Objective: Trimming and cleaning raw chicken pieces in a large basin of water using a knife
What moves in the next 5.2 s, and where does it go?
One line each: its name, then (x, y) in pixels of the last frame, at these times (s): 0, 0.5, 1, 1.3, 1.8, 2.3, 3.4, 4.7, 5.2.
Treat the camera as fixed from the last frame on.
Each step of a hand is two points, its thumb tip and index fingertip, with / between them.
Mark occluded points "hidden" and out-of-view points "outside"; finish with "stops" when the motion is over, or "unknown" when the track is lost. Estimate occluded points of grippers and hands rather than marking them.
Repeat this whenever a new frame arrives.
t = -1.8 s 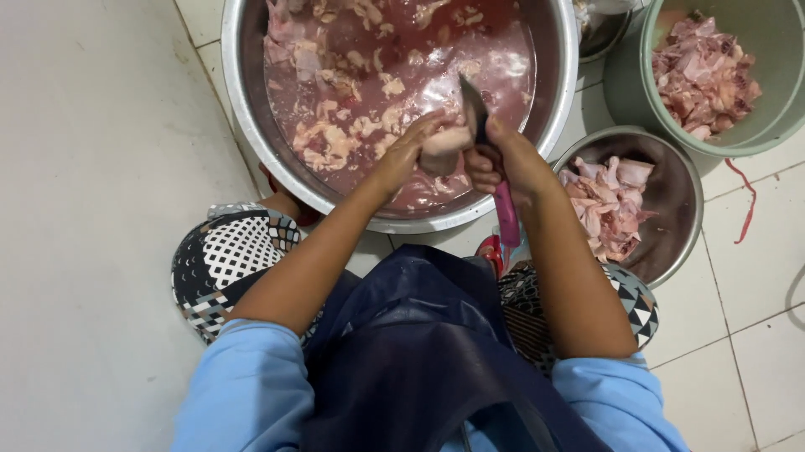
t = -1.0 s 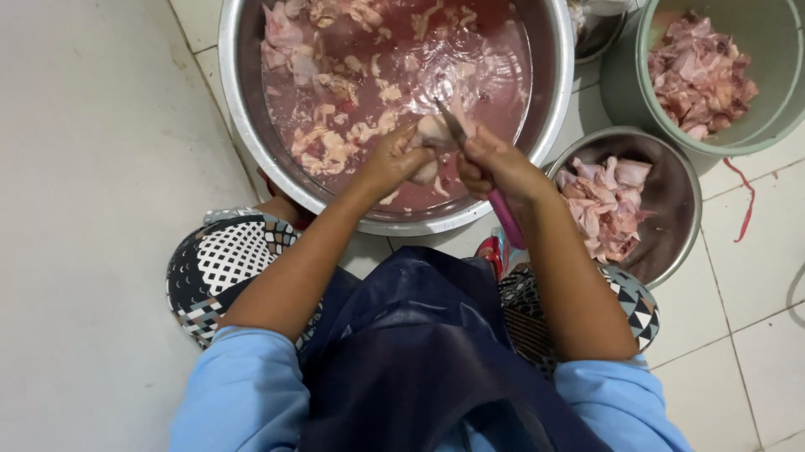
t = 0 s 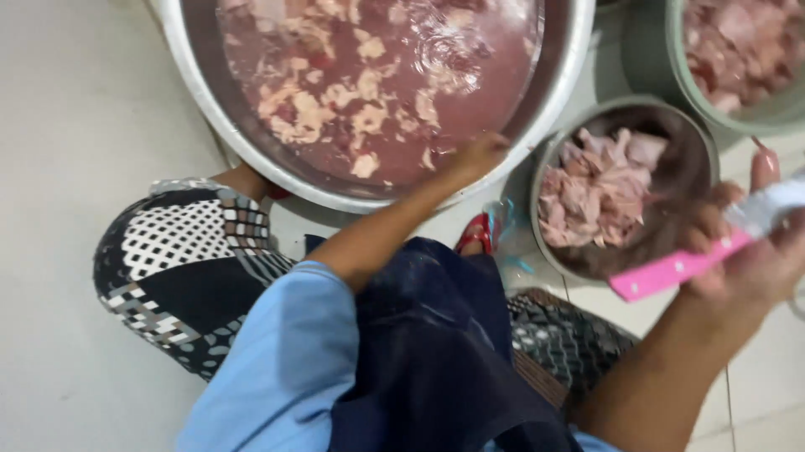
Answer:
pink-handled knife: (736, 236) (664, 191) (655, 180) (511, 170) (474, 120) (458, 121) (483, 77) (453, 120) (456, 146)
chicken wing with yellowish skin: hidden hidden hidden (383, 94) (403, 111) (414, 126) (424, 134) (420, 120) (402, 147)
left hand: (506, 153)/(508, 143) (334, 105)/(329, 109) (339, 105)/(348, 95) (382, 95)/(364, 68) (399, 127)/(393, 106) (384, 105)/(391, 109) (425, 142)/(431, 136) (417, 155)/(418, 91) (401, 135)/(408, 116)
right hand: (804, 202)/(769, 160) (707, 143)/(694, 104) (718, 125)/(680, 105) (512, 134)/(496, 124) (442, 103)/(451, 94) (428, 114)/(437, 114) (449, 91)/(449, 95) (435, 136)/(433, 124) (428, 146)/(409, 121)

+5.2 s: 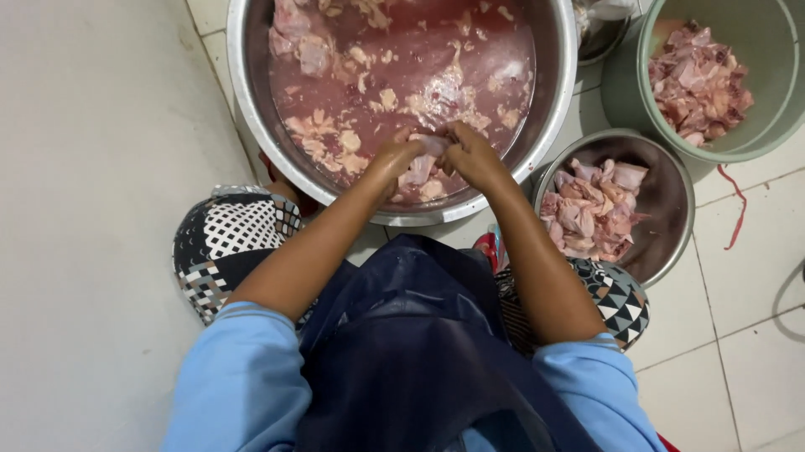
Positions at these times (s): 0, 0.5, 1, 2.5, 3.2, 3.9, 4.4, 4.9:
pink-handled knife: (474, 153) (476, 174) (478, 194) (456, 145) (473, 167) (489, 131) (472, 161) (469, 162)
chicken wing with yellowish skin: (425, 157) (423, 157) (427, 151) (423, 137) (426, 138) (441, 136) (436, 140) (437, 149)
left hand: (424, 147)/(429, 133) (426, 144)/(420, 139) (428, 135)/(425, 143) (424, 127)/(428, 131) (423, 126)/(438, 138) (452, 149)/(444, 124) (445, 151)/(443, 136) (452, 167)/(446, 142)
right hand: (450, 153)/(433, 134) (437, 153)/(444, 121) (452, 136)/(451, 146) (442, 140)/(457, 95) (485, 131)/(448, 148) (456, 134)/(464, 122) (465, 148)/(467, 119) (455, 161)/(461, 122)

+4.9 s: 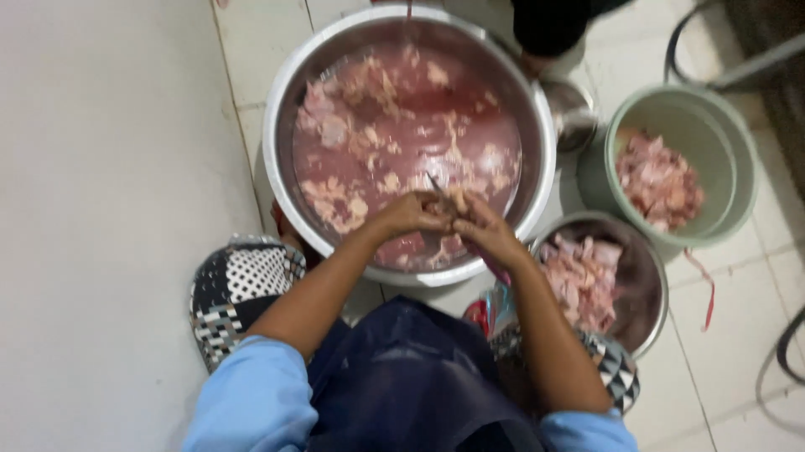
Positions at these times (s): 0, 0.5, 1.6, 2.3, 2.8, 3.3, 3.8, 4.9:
pink-handled knife: (465, 226) (452, 206) (440, 184) (417, 160) (433, 173) (432, 162) (427, 162) (453, 203)
chicken wing with yellowish skin: (438, 213) (439, 211) (425, 221) (399, 194) (404, 204) (408, 202) (400, 200) (400, 209)
left hand: (451, 229)/(445, 207) (448, 220)/(442, 204) (445, 209)/(441, 197) (415, 177)/(419, 163) (427, 188)/(426, 173) (425, 182)/(428, 170) (420, 185)/(423, 173) (421, 193)/(426, 189)
right hand: (453, 224)/(459, 192) (450, 215)/(453, 186) (441, 193)/(438, 172) (424, 176)/(422, 133) (429, 188)/(426, 144) (439, 174)/(433, 152) (437, 177)/(432, 149) (442, 192)/(440, 164)

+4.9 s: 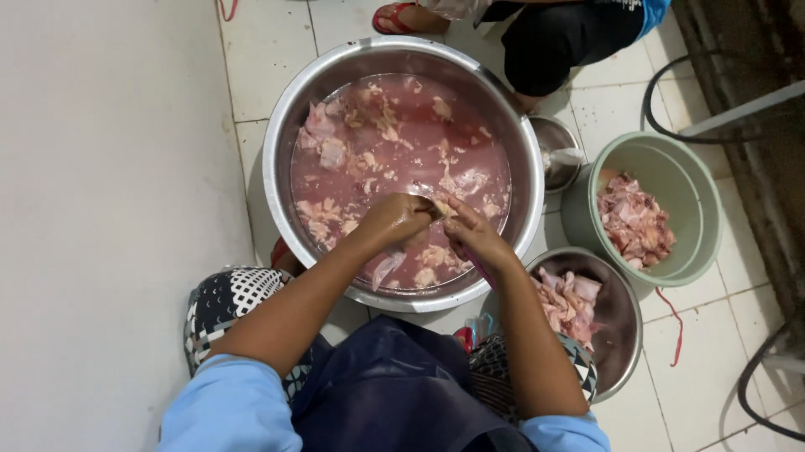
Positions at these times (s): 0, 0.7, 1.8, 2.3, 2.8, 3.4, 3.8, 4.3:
pink-handled knife: (459, 236) (461, 227) (454, 230) (444, 185) (469, 211) (537, 287) (666, 310) (565, 253)
chicken wing with yellowish skin: (409, 239) (416, 233) (409, 235) (413, 235) (414, 232) (428, 251) hidden hidden
left hand: (433, 226)/(437, 221) (438, 211)/(441, 211) (438, 208)/(434, 215) (430, 214)/(432, 221) (424, 207)/(432, 202) (433, 226)/(437, 240) (553, 289)/(551, 291) (351, 157)/(340, 144)
right hand: (450, 225)/(448, 198) (457, 211)/(448, 193) (442, 212)/(437, 199) (441, 188)/(436, 194) (470, 203)/(464, 189) (536, 243)/(528, 231) (679, 282)/(669, 269) (563, 244)/(557, 229)

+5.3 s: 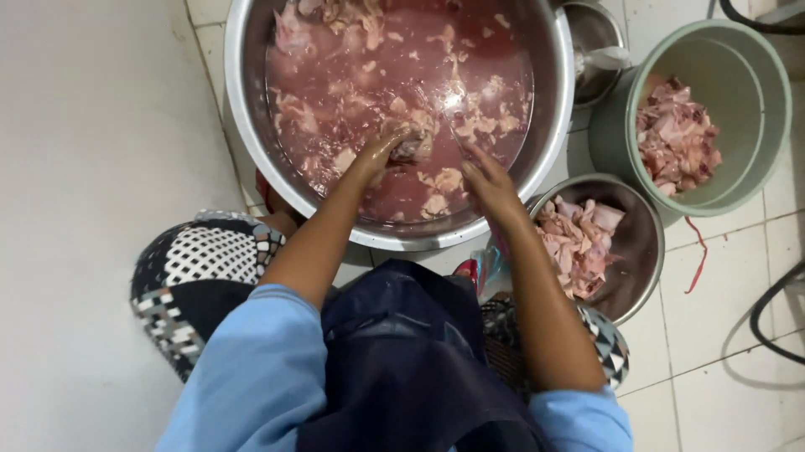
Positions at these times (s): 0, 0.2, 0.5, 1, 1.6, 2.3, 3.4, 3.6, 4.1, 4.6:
pink-handled knife: (482, 195) (465, 172) (462, 143) (490, 137) (498, 171) (478, 175) (446, 121) (462, 143) (475, 180) (468, 165)
bony dark pink chicken chunk: (410, 141) (416, 143) (414, 144) (446, 147) (429, 148) (429, 143) (426, 156) (427, 153) (428, 166) (425, 163)
left hand: (410, 129)/(398, 134) (405, 105)/(410, 118) (401, 123)/(409, 117) (387, 135)/(380, 113) (434, 171)/(431, 137) (441, 179)/(439, 135) (443, 166)/(439, 158) (433, 169)/(436, 152) (436, 175)/(436, 160) (438, 183)/(435, 165)
right hand: (463, 162)/(463, 141) (442, 147)/(457, 122) (438, 147)/(443, 127) (464, 157)/(463, 135) (457, 140)/(459, 126) (471, 150)/(453, 122) (443, 124)/(440, 121) (460, 120)/(451, 125) (459, 154)/(452, 154) (461, 149)/(448, 138)

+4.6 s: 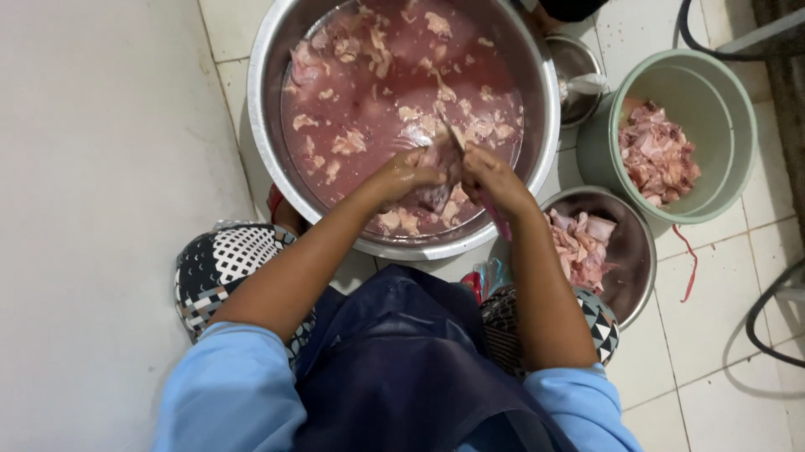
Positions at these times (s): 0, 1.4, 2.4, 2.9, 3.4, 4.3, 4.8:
pink-handled knife: (473, 176) hidden (462, 192) (456, 194) (433, 196) (450, 193) (431, 185)
bony dark pink chicken chunk: (436, 173) (432, 175) (412, 156) (393, 126) (383, 124) (393, 122) (398, 123)
left hand: (451, 187)/(447, 173) (447, 181)/(438, 163) (414, 135)/(408, 151) (419, 134)/(414, 91) (401, 113)/(390, 90) (413, 104)/(418, 96) (407, 109)/(398, 102)
right hand: (466, 161)/(454, 153) (460, 168)/(457, 148) (458, 171)/(455, 155) (455, 188)/(448, 178) (432, 170)/(428, 161) (442, 173)/(431, 164) (433, 157)/(429, 147)

